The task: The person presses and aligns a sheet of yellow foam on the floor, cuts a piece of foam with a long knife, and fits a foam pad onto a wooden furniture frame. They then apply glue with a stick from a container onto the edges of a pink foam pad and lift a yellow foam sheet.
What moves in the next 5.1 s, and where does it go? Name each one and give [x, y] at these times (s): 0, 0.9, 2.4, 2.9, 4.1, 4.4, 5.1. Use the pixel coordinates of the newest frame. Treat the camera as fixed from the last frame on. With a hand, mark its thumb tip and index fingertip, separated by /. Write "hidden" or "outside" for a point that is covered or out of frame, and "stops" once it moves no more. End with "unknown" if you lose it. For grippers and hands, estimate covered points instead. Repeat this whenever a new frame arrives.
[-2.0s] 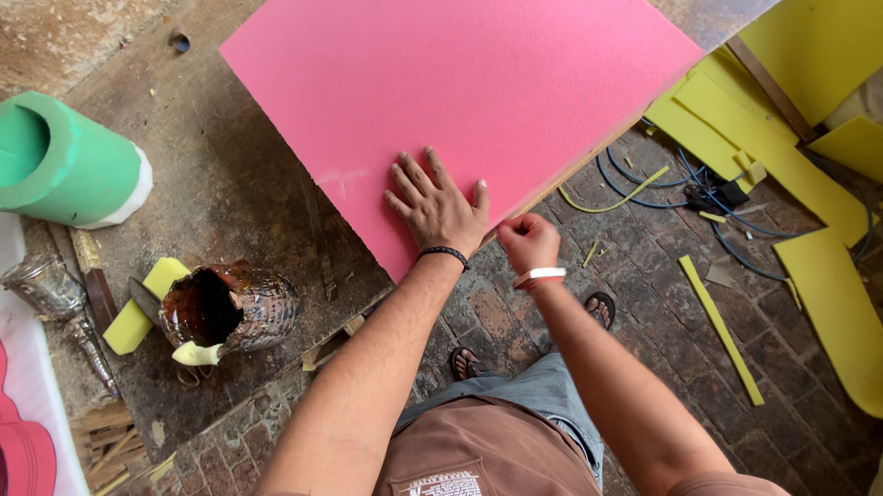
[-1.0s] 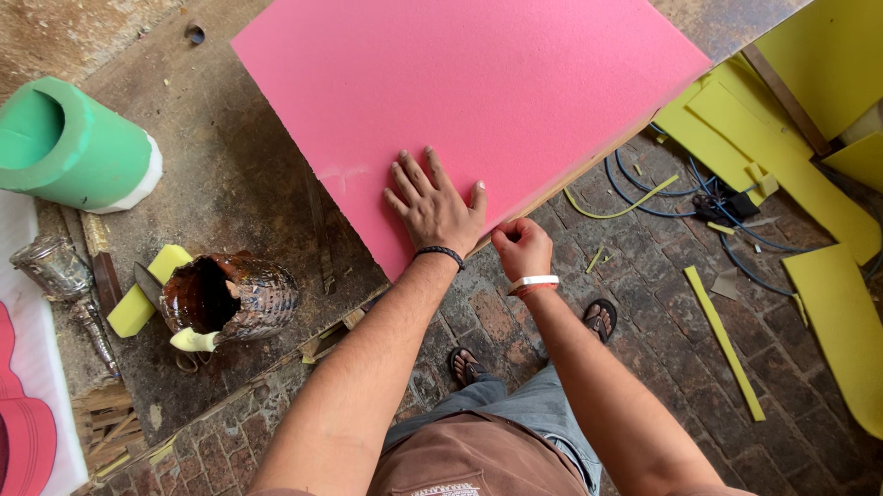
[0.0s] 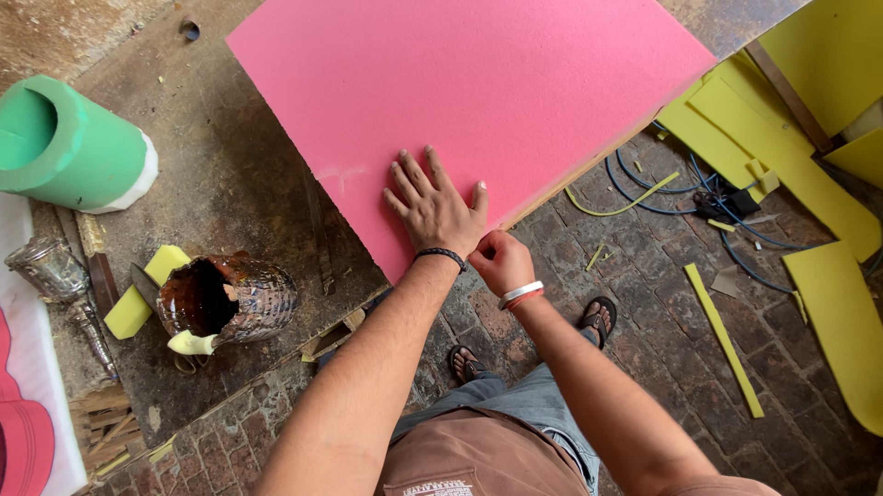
left hand: [478, 187]/[422, 146] [477, 184]/[419, 145] [480, 178]/[423, 140] [479, 184]/[421, 148] [462, 177]/[412, 152] [456, 176]/[408, 148] [454, 196]/[406, 163]
right hand: [482, 245]/[488, 242] [503, 228]/[509, 223] [501, 210]/[493, 215] [626, 204]/[625, 215] [602, 20]/outside [604, 37]/[647, 2] [573, 117]/[603, 59]

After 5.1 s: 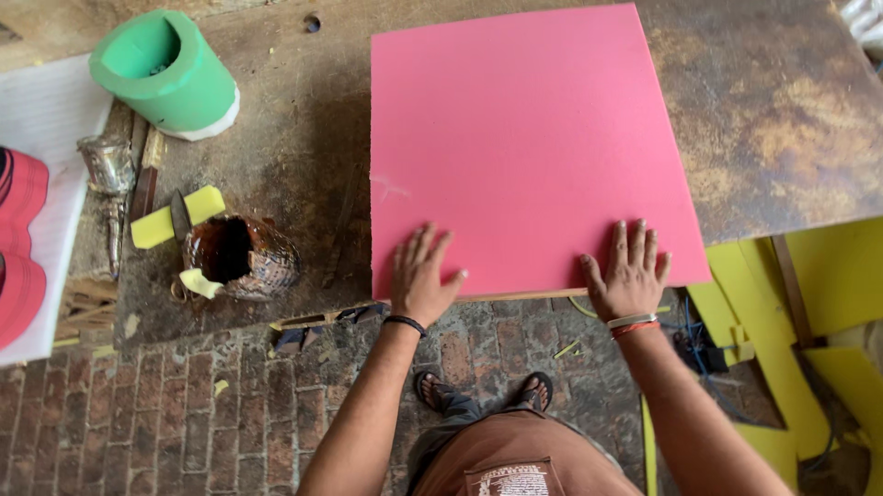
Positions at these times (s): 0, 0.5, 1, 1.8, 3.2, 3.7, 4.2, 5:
left hand: [462, 270]/[436, 227] [452, 274]/[397, 255] [490, 244]/[437, 215] [478, 274]/[451, 235] [550, 256]/[505, 215] [561, 149]/[528, 111] [549, 79]/[511, 43] [544, 40]/[505, 22]
right hand: [581, 255]/[623, 220] [622, 221]/[669, 190] [541, 190]/[572, 142] [552, 197]/[572, 153] [595, 237]/[620, 191] [579, 148]/[598, 103] [568, 71]/[586, 33] [565, 9]/[586, 0]

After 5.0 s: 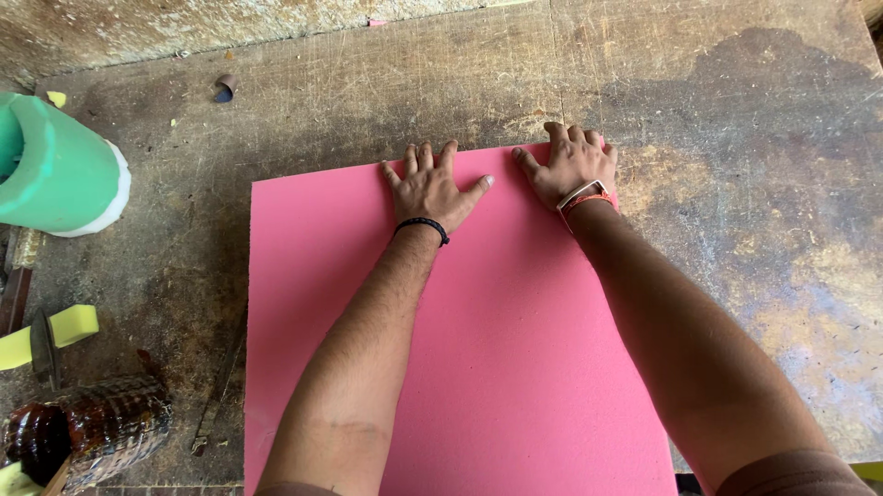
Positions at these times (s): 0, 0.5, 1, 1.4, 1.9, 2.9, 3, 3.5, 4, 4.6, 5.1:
left hand: [488, 180]/[446, 140] [489, 178]/[451, 149] [504, 235]/[479, 165] outside/[546, 435] outside outside outside outside outside outside outside
right hand: [516, 150]/[553, 127] [498, 220]/[558, 168] [503, 484]/[555, 424] outside outside outside outside outside outside outside outside

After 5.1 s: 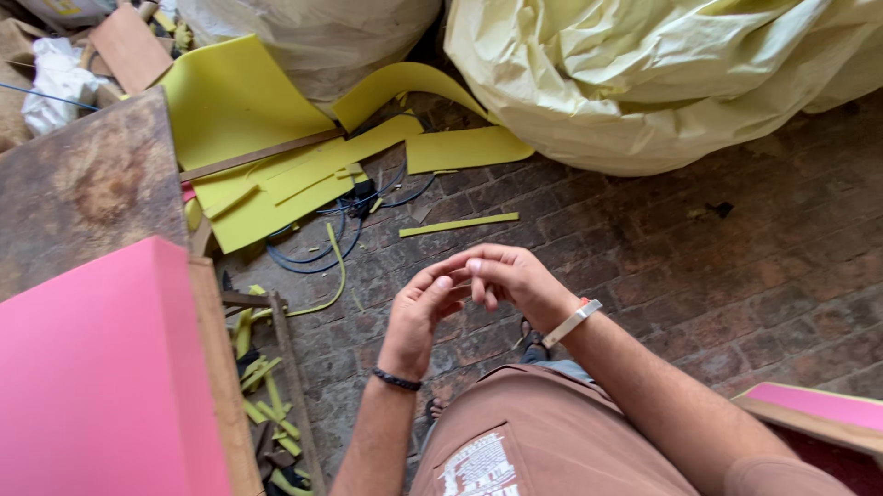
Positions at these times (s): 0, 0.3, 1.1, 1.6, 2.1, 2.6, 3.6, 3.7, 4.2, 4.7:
left hand: [447, 281]/[459, 265] [482, 229]/[494, 222] [539, 210]/[553, 217] [671, 311]/[681, 324] [825, 387]/[829, 402] outside outside outside outside outside
right hand: [476, 264]/[458, 267] [563, 176]/[548, 183] unknown

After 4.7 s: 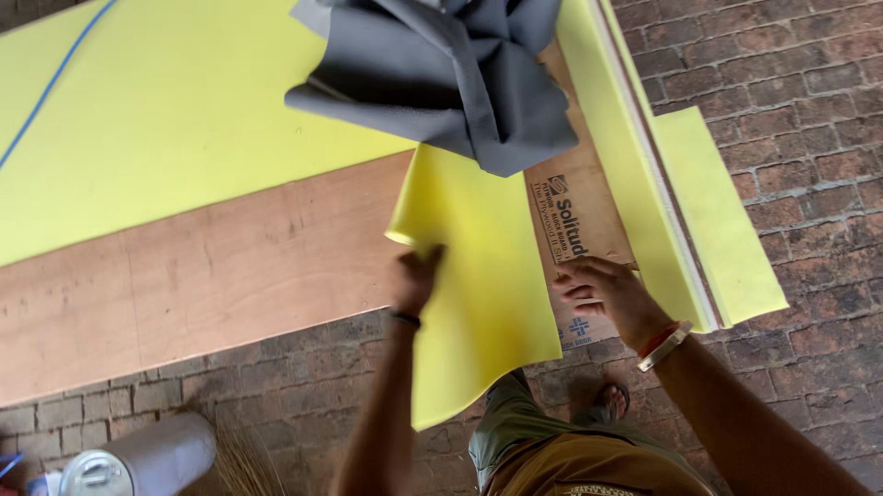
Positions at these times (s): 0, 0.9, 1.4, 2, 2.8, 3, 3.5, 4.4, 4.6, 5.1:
large yellow foam sheet: [476, 282] [698, 358] [705, 350] outside outside outside outside outside outside hidden
crumpled grey fabric: [448, 76] [718, 237] [707, 214] [790, 263] [790, 263] hidden hidden hidden hidden hidden
left hand: [443, 241]/[434, 255] outside [774, 383]/[817, 376] outside outside outside outside outside outside outside
right hand: [577, 262]/[562, 266] outside [790, 465]/[798, 413] outside outside unknown

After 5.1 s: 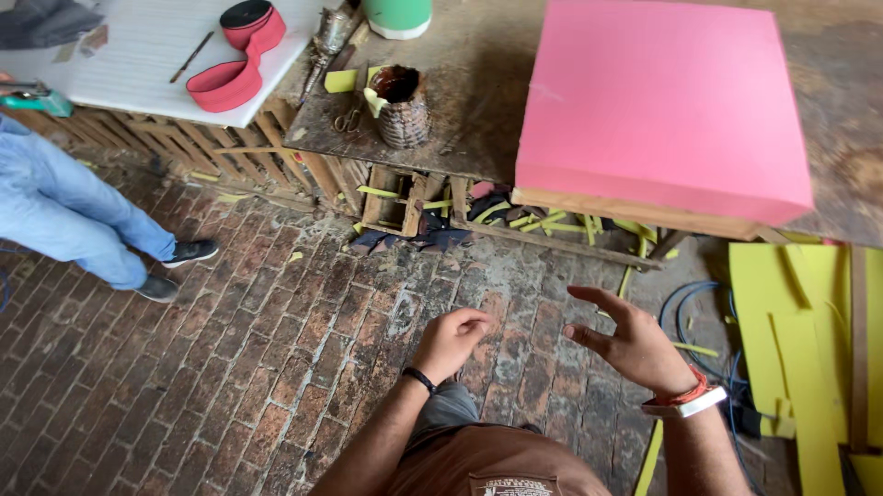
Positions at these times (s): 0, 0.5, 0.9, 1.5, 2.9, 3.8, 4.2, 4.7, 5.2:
glue-crusted can: [399, 106] [399, 106] [399, 106] [399, 106] [459, 114] stops
wooden glue stick: [413, 94] [413, 94] [413, 94] [413, 94] [460, 103] [476, 64] [489, 77] [500, 102] [486, 126]
long thin metal blade: hidden [476, 127] [478, 127] [465, 69] stops
left hand: [485, 325]/[489, 318] [445, 197]/[443, 199] [462, 185]/[464, 171] [490, 146]/[491, 152] [441, 119]/[440, 148] [437, 123]/[439, 144] [438, 121]/[439, 143] [436, 120]/[442, 140] [422, 147]/[431, 164]
right hand: [567, 333]/[571, 289] [505, 222]/[513, 205] [505, 195]/[524, 185] [521, 132]/[527, 119] [475, 126]/[480, 117] [513, 61]/[523, 62] [529, 81]/[527, 78] [534, 122]/[543, 125] [504, 165]/[509, 170]

